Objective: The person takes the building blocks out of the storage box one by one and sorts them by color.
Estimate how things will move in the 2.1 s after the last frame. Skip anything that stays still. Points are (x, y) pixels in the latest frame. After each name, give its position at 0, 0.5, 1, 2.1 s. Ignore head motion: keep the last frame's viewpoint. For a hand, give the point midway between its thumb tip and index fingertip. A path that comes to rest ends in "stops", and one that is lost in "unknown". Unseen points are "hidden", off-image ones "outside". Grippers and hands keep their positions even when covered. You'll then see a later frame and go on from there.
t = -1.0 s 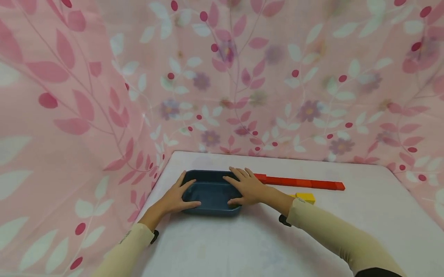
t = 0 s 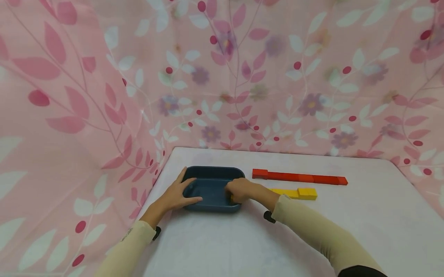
small yellow block: (230, 195) (225, 189) (226, 183) hidden
right hand: (228, 200) (219, 192) (221, 188) unknown

